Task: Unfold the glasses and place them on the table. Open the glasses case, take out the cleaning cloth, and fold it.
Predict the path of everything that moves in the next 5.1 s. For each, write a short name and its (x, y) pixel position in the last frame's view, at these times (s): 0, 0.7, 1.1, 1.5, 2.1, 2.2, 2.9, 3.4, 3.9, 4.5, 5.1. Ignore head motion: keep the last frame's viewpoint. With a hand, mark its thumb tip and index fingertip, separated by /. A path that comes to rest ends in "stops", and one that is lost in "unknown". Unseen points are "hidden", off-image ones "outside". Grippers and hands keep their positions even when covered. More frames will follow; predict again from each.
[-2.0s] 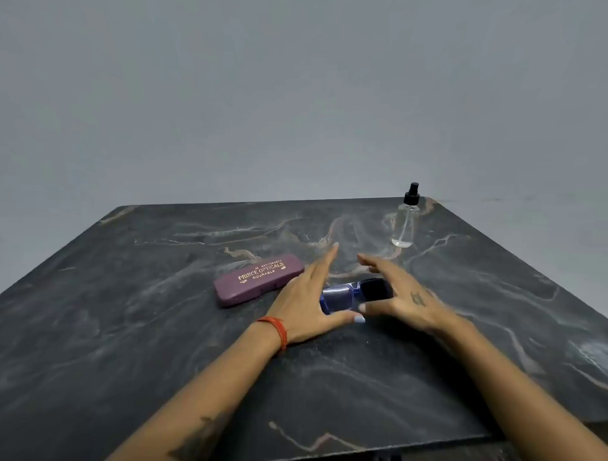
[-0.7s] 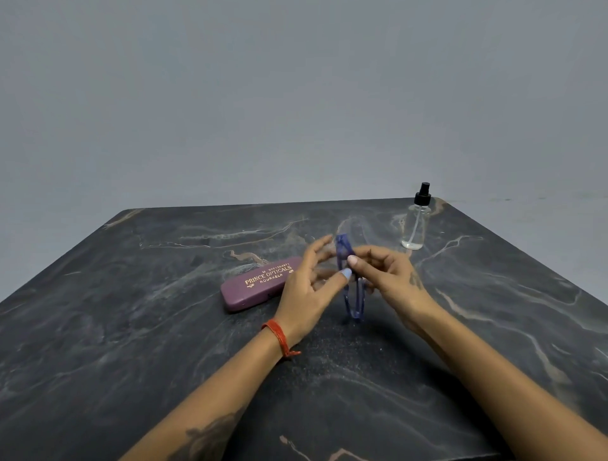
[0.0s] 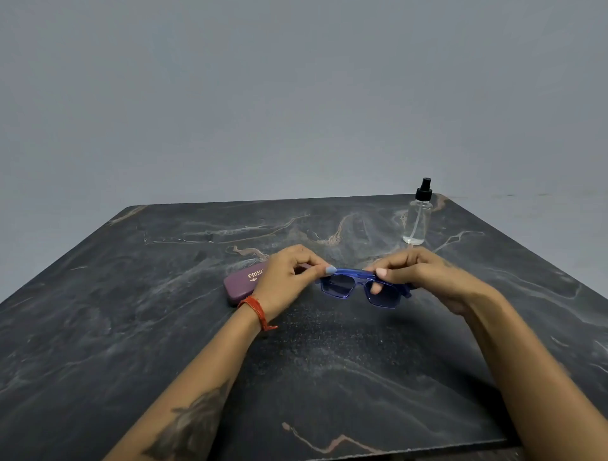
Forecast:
blue-framed sunglasses: (364, 285) (356, 275) (364, 281) (375, 292) stops
purple glasses case: (249, 280) (249, 280) (249, 280) (249, 280) (249, 280) (249, 280) (250, 297) (240, 287) (230, 290) (239, 291) (241, 291)
left hand: (334, 267)/(333, 271) (311, 250)/(323, 247) (331, 275)/(330, 262) (343, 290)/(342, 276) (344, 295)/(337, 269) (343, 299)/(332, 265) (268, 298)/(245, 241) (256, 293)/(248, 262) (244, 292)/(244, 270) (254, 314)/(232, 240) (257, 315)/(234, 241)
right hand: (373, 273)/(363, 282) (410, 265)/(381, 241) (405, 265)/(399, 252) (410, 275)/(406, 261) (409, 290)/(414, 270) (412, 295)/(421, 280) (261, 285)/(259, 250) (264, 283)/(261, 255) (262, 284)/(257, 270) (259, 259)/(261, 256) (265, 278)/(262, 269)

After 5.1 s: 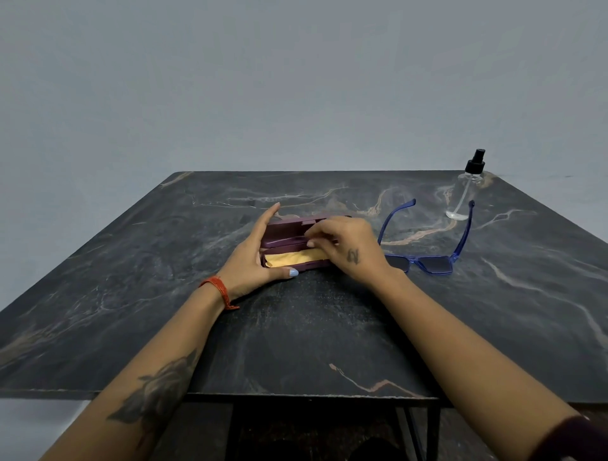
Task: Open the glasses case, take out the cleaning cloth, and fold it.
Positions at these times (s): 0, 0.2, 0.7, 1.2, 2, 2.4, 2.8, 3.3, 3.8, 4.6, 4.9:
purple glasses case: (296, 243) (300, 242) (300, 241) (300, 250) (309, 249) stops
yellow cleaning cloth: (295, 258) (289, 258) (291, 258) (320, 232) (346, 257) (377, 273) (415, 285) (420, 298) (436, 273) (387, 288) (389, 291)
left hand: (304, 271)/(283, 202) (304, 271)/(283, 200) (303, 271)/(284, 202) (299, 266)/(295, 224) (319, 243)/(316, 226) (355, 265)/(360, 253) (382, 279)/(384, 264) (390, 294)/(388, 275) (397, 288)/(416, 260) (371, 264)/(380, 253) (373, 267)/(383, 253)
right hand: (310, 239)/(307, 231) (304, 250)/(298, 240) (308, 247)/(299, 243) (340, 220)/(332, 216) (350, 249)/(346, 244) (378, 268)/(379, 258) (430, 288)/(430, 281) (435, 290)/(441, 276) (440, 269)/(440, 252) (391, 309)/(392, 277) (386, 293)/(386, 265)

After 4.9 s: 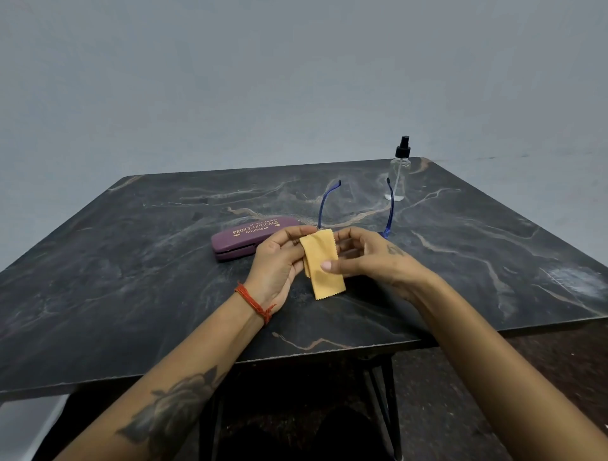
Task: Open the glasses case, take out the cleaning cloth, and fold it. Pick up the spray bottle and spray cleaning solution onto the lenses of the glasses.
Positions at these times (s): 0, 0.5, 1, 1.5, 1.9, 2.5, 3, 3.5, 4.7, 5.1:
yellow cleaning cloth: (323, 263) (327, 255) (328, 256) (333, 251) (344, 266) (349, 273) (344, 267) stops
clear spray bottle with black nozzle: (398, 171) (398, 171) (398, 171) (398, 171) (398, 171) (398, 171) (398, 171) (398, 171) (452, 184) (425, 215)
left hand: (311, 245)/(316, 231) (307, 233)/(310, 221) (331, 271)/(325, 236) (325, 248)/(326, 238) (334, 269)/(324, 255) (345, 264)/(345, 256) (465, 196)/(461, 172) (421, 137)/(396, 129) (448, 175)/(447, 168) (362, 210)/(365, 206)
right hand: (321, 265)/(322, 242) (324, 240)/(333, 226) (333, 272)/(326, 237) (340, 244)/(336, 242) (345, 260)/(351, 251) (355, 257)/(357, 248) (443, 199)/(439, 192) (421, 147)/(437, 136) (443, 186)/(452, 166) (423, 206)/(435, 189)

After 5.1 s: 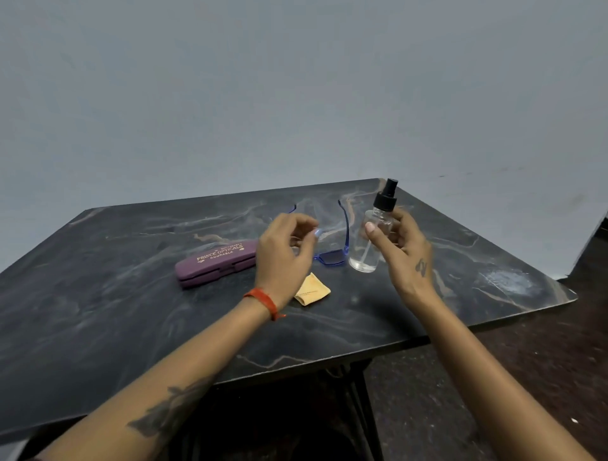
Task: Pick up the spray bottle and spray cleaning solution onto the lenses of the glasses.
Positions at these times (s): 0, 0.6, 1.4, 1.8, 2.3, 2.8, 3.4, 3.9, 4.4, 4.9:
blue-framed sunglasses: (323, 256) (316, 258) (294, 222) (283, 216) (292, 216) (296, 215) (289, 210) stops
clear spray bottle with black nozzle: (373, 231) (364, 247) (345, 222) (325, 233) (327, 231) (317, 241) (326, 230) (325, 229) (324, 232) (337, 221)
left hand: (315, 230)/(316, 226) (292, 253)/(286, 237) (270, 225)/(264, 214) (259, 220)/(250, 209) (270, 222)/(263, 211) (273, 223)/(266, 209) (266, 221)/(260, 209) stops
right hand: (368, 223)/(378, 208) (352, 242)/(367, 221) (343, 200)/(330, 191) (308, 208)/(306, 184) (313, 236)/(308, 182) (310, 249)/(292, 206) (318, 235)/(308, 192) (317, 234)/(310, 191) (314, 234)/(306, 195) (324, 221)/(329, 178)

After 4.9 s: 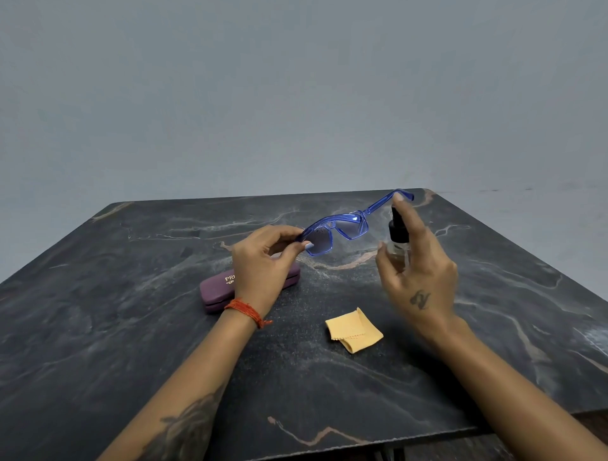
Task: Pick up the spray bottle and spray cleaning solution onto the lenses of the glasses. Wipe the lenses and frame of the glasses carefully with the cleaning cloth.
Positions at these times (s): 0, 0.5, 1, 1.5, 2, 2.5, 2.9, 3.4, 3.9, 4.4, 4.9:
yellow cleaning cloth: (353, 330) (353, 330) (353, 330) (353, 330) (353, 330) (353, 330) (353, 330) (350, 329) (340, 314) (316, 224) (318, 233)
clear spray bottle with black nozzle: (399, 251) (397, 252) (404, 250) (416, 244) (401, 242) stops
right hand: (382, 248)/(397, 198) (387, 252)/(390, 206) (387, 249)/(401, 201) (401, 243)/(439, 190) (376, 242)/(406, 210) (375, 252)/(406, 215) (387, 239)/(409, 209) (345, 341)/(326, 290) (342, 314)/(333, 304) (339, 228)/(322, 217) (321, 249)/(316, 230)

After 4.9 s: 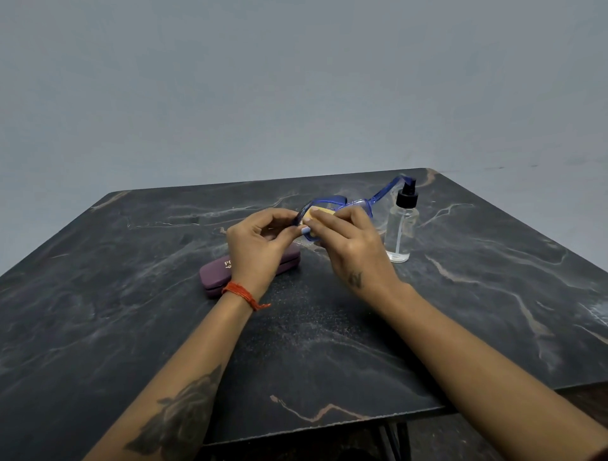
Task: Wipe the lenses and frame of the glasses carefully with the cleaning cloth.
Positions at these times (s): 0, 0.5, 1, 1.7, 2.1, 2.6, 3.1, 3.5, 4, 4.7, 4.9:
yellow cleaning cloth: (316, 215) (325, 216) (320, 213) (322, 218) (313, 223) (319, 209) (320, 226) (310, 215) (321, 225) (316, 233) (311, 227)
left hand: (305, 226)/(298, 211) (314, 229)/(303, 213) (309, 236)/(299, 226) (301, 233)/(301, 224) (304, 232)/(302, 225) (304, 233)/(301, 226) (305, 234)/(299, 225) (304, 234)/(299, 224) (303, 236)/(299, 226) (301, 239)/(297, 227) (294, 239)/(290, 229)
right hand: (320, 230)/(315, 212) (334, 218)/(323, 217) (329, 234)/(319, 211) (336, 231)/(318, 222) (332, 241)/(309, 226) (340, 234)/(322, 215) (335, 233)/(320, 230) (329, 234)/(310, 217) (335, 231)/(325, 231) (331, 236)/(318, 238) (331, 235)/(315, 227)

